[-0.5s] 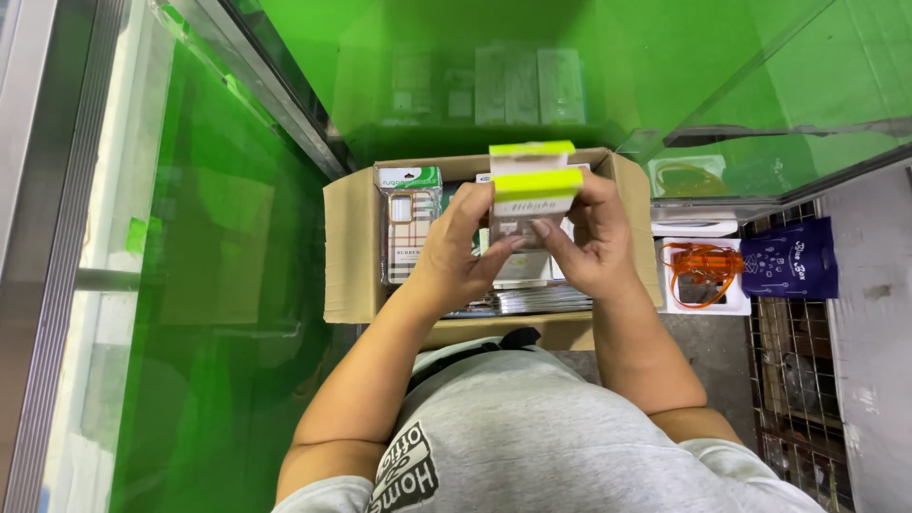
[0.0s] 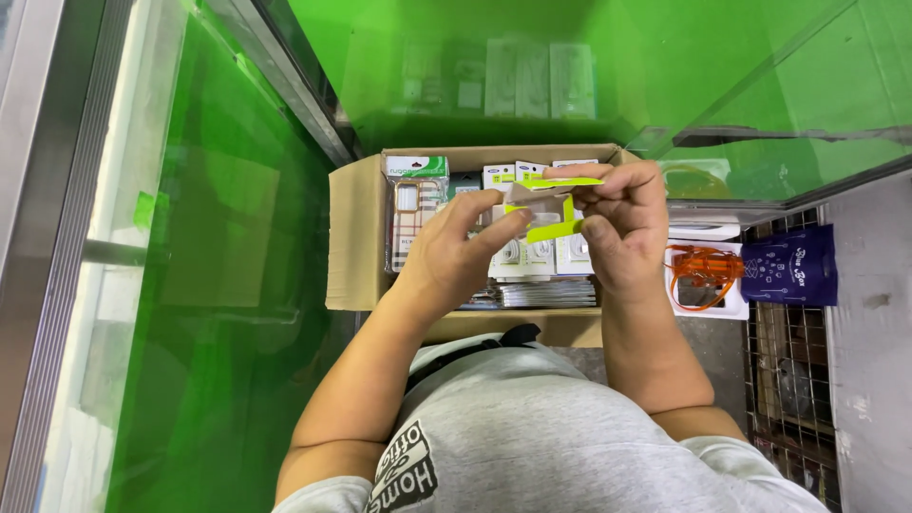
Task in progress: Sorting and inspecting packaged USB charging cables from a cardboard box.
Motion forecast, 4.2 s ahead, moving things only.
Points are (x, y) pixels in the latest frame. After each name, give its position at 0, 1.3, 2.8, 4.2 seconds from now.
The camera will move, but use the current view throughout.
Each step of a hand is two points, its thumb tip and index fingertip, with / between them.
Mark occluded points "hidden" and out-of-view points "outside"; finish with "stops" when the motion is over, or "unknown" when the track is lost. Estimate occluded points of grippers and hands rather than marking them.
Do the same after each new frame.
white USB cable package with neon yellow top: (542, 214) (516, 242) (479, 239) (487, 214)
left hand: (486, 241)/(525, 216) (517, 243)/(505, 191) (474, 244)/(430, 190) (474, 240)/(461, 220)
right hand: (578, 223)/(601, 188) (528, 196)/(528, 176) (492, 260)/(499, 207) (494, 232)/(509, 207)

